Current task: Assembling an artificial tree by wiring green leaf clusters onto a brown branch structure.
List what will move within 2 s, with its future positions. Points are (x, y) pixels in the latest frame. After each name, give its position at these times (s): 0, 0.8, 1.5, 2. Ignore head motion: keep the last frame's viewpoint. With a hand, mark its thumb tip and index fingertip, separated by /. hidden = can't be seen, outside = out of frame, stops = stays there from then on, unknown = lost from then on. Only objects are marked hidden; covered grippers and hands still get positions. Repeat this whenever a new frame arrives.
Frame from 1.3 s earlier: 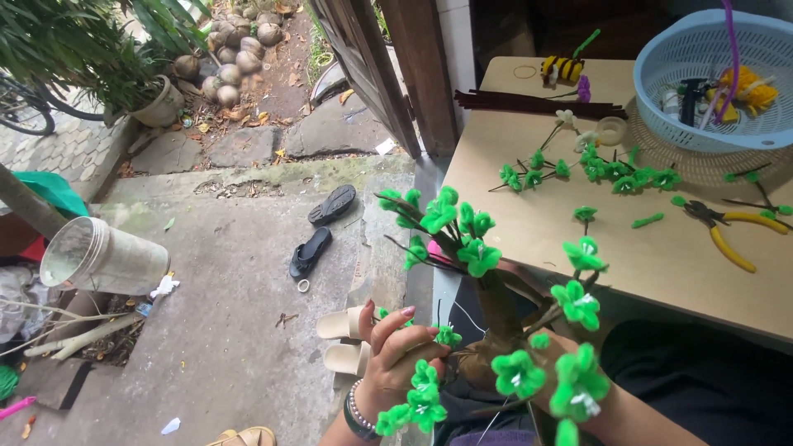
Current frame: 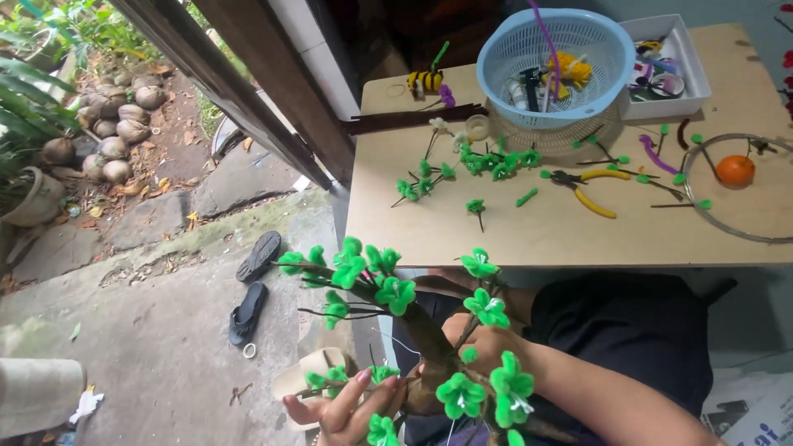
brown artificial tree with green flowers: (434, 357) (453, 327) (488, 291) (521, 281)
left hand: (411, 373)/(404, 384) (399, 373)/(403, 371) (431, 323)/(430, 337) (450, 319)/(453, 300)
right hand: (419, 368)/(459, 372) (523, 323)/(499, 298) (492, 324)/(479, 281) (530, 285)/(501, 274)

